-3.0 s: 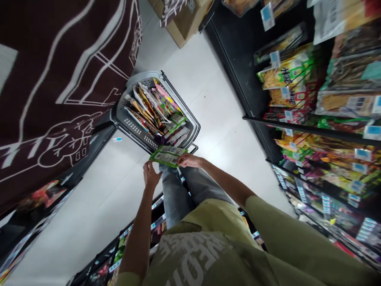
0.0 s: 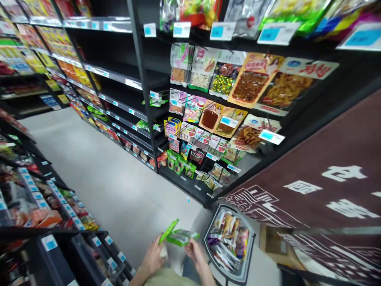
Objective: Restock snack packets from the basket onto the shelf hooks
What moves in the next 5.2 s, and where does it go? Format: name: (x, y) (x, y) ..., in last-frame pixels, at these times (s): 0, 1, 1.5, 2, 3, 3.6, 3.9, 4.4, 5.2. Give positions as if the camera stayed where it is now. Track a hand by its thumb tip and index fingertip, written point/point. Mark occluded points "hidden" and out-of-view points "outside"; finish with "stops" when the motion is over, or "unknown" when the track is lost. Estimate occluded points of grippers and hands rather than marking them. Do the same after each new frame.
green snack packet: hidden (179, 202) (180, 209) (176, 204) (158, 203) (151, 187) (142, 193) (139, 201) (167, 216)
green snack packet: hidden (187, 226) (182, 230) (216, 198) (176, 210) (151, 193) (149, 190) (148, 188) (167, 198)

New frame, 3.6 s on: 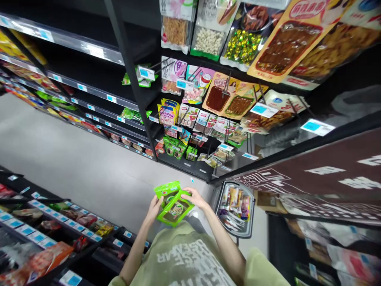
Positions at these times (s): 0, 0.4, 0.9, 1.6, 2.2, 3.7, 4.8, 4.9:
green snack packet: (167, 194) (160, 205) (160, 217) (183, 210) (181, 184) (186, 165) (192, 156) (192, 156)
green snack packet: (176, 210) (173, 208) (169, 203) (179, 193) (187, 177) (183, 186) (188, 186) (190, 183)
left hand: (164, 196)/(164, 192) (162, 195)/(166, 189) (167, 194)/(169, 191) (172, 188)/(174, 189) (183, 174)/(182, 173) (187, 162)/(187, 161) (191, 153)/(190, 151) (189, 156)/(188, 153)
right hand: (181, 196)/(180, 194) (175, 194)/(175, 193) (175, 183)/(178, 178) (183, 187)/(182, 185) (190, 175)/(190, 174) (186, 187)/(184, 185) (190, 186)/(188, 184) (192, 185)/(190, 181)

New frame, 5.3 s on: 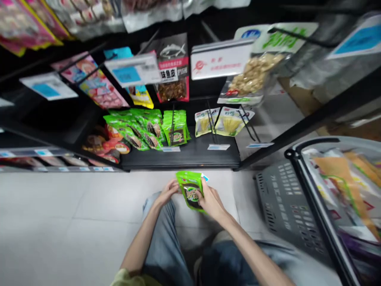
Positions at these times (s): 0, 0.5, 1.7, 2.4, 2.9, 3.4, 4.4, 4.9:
green snack packet: (192, 191) (184, 204) (186, 199) (176, 182) (170, 153) (173, 156) (179, 134) (179, 134)
left hand: (178, 186)/(182, 179) (180, 192)/(179, 190) (183, 198)/(182, 188) (173, 172)/(168, 170) (167, 151)/(164, 147) (169, 147)/(165, 144) (193, 182)/(193, 173) (193, 194)/(194, 192)
right hand: (200, 193)/(197, 179) (188, 194)/(185, 195) (190, 196)/(187, 197) (184, 189)/(177, 189) (179, 198)/(170, 197) (178, 199)/(170, 199) (197, 206)/(195, 202) (269, 174)/(278, 181)

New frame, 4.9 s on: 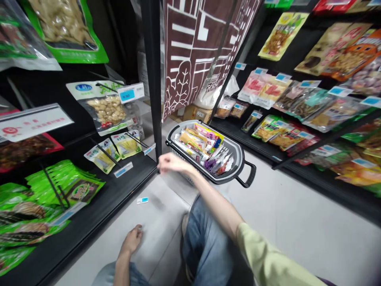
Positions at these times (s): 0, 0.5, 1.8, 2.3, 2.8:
left hand: (141, 231)/(143, 228) (140, 230)/(143, 227) (144, 228)/(146, 224) (144, 237)/(146, 229) (146, 226)/(124, 212)
right hand: (155, 168)/(162, 168) (196, 141)/(198, 141) (195, 152)/(196, 152) unknown

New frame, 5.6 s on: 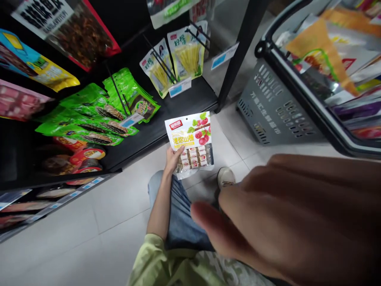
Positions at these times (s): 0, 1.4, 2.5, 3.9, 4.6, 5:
white hawthorn snack packet: (190, 145) (162, 152) (147, 164) (172, 146) (174, 145) (170, 154)
left hand: (184, 147)/(182, 143) (159, 148)/(170, 148) (154, 152)/(166, 155) unknown

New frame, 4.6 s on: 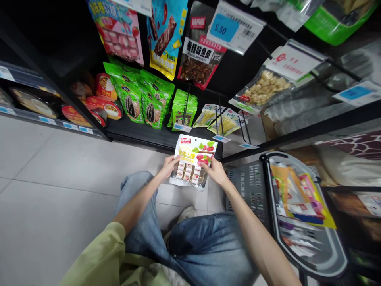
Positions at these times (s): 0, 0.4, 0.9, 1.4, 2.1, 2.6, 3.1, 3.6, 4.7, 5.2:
white hawthorn snack packet: (193, 161) (188, 164) (179, 166) (176, 169) (180, 162) (203, 162) (206, 158) (202, 159) (182, 173) hidden
left hand: (181, 156)/(182, 158) (179, 156)/(180, 158) (170, 156)/(172, 153) (166, 152)/(167, 154) (170, 151)/(170, 153) (187, 183)/(191, 176) (188, 178)/(188, 174) (186, 178)/(186, 174) (172, 153)/(171, 153) unknown
right hand: (201, 163)/(203, 159) (197, 163)/(199, 163) (187, 162)/(190, 170) (189, 159)/(193, 170) (194, 152)/(199, 166) (226, 146)/(218, 153) (228, 147)/(222, 152) (220, 149)/(221, 147) (190, 163)/(184, 162) unknown

